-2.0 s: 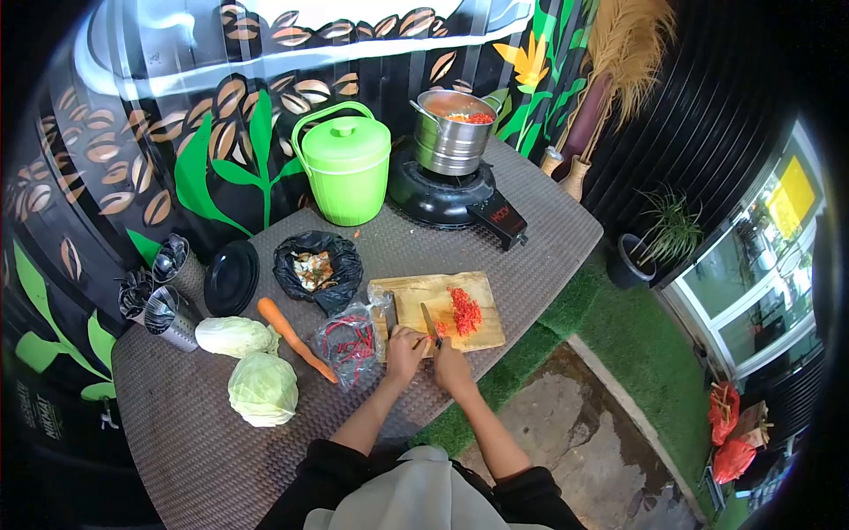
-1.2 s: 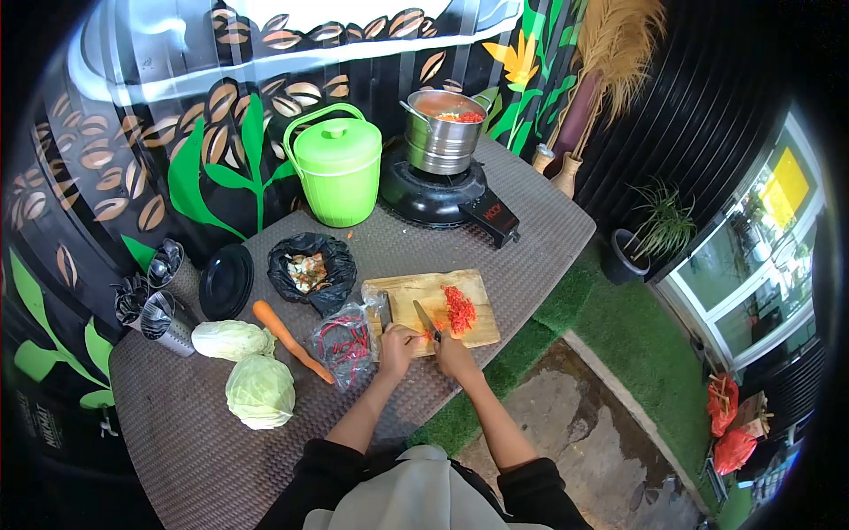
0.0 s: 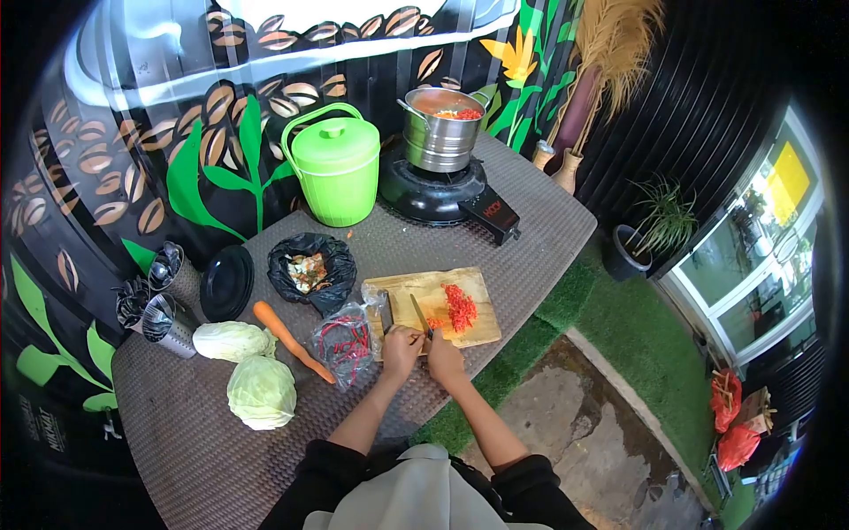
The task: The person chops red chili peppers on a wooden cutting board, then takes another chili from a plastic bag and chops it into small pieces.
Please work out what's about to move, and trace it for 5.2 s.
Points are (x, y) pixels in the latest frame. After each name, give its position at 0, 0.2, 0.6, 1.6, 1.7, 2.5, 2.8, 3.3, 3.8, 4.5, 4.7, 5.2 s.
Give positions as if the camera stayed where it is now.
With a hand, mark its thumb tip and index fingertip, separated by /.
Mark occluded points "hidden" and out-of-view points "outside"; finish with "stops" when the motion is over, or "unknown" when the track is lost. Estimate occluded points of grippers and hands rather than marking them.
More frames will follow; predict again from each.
black-handled kitchen knife: (423, 321) (425, 329) (426, 329) (424, 327) (425, 324) (423, 326) (423, 329) (422, 328) (422, 326) (444, 325) (449, 329) (438, 332)
left hand: (422, 337)/(420, 335) (422, 336)/(419, 334) (421, 337)/(418, 333) (421, 336)/(417, 333) (419, 336)/(415, 333) (419, 335)/(419, 333) (418, 335)/(416, 333) (419, 334)/(417, 331) (418, 335)/(418, 332) (428, 331)/(427, 323) (424, 326)/(422, 315) (417, 338)/(416, 329)
right hand: (429, 342)/(438, 338) (430, 355)/(441, 351) (429, 350)/(441, 347) (429, 349)/(439, 350) (433, 345)/(443, 344) (429, 348)/(440, 347) (428, 351)/(440, 350) (429, 351)/(440, 349) (426, 348)/(436, 348) (447, 347)/(455, 349) (451, 350)/(459, 349) (444, 351)/(455, 349)

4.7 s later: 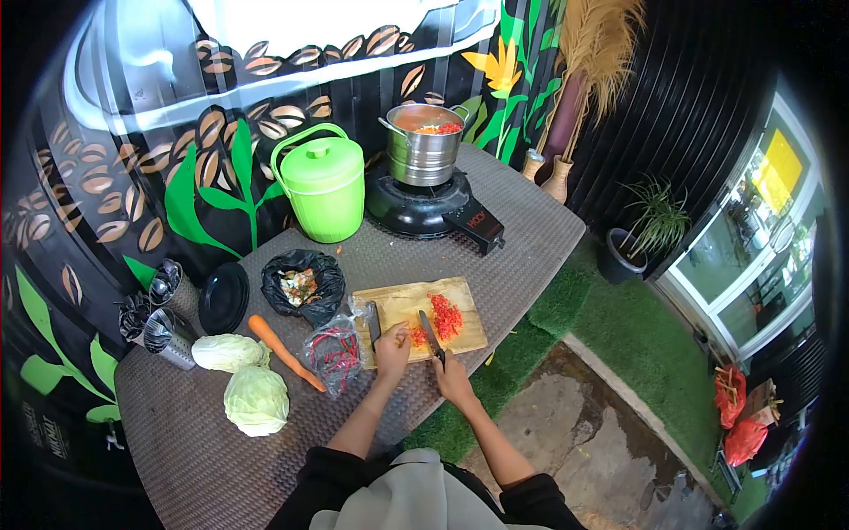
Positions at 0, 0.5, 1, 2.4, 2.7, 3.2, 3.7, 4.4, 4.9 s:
black-handled kitchen knife: (431, 337) (421, 339) (438, 332) (417, 327) (411, 326) (411, 326) (411, 326) (411, 326) (419, 325)
left hand: (409, 335)/(407, 324) (403, 347)/(402, 338) (402, 347)/(403, 341) (397, 355)/(397, 348) (335, 349)/(332, 341) (325, 357)/(325, 353) (326, 349)/(324, 342) (403, 344)/(401, 341) (406, 349)/(406, 343)
right hand: (435, 357)/(444, 356) (428, 358)/(440, 357) (440, 350)/(449, 351) (425, 352)/(438, 344) (413, 353)/(424, 338) (338, 358)/(336, 350) (339, 358)/(342, 356) (420, 348)/(424, 341) (431, 356)/(436, 346)

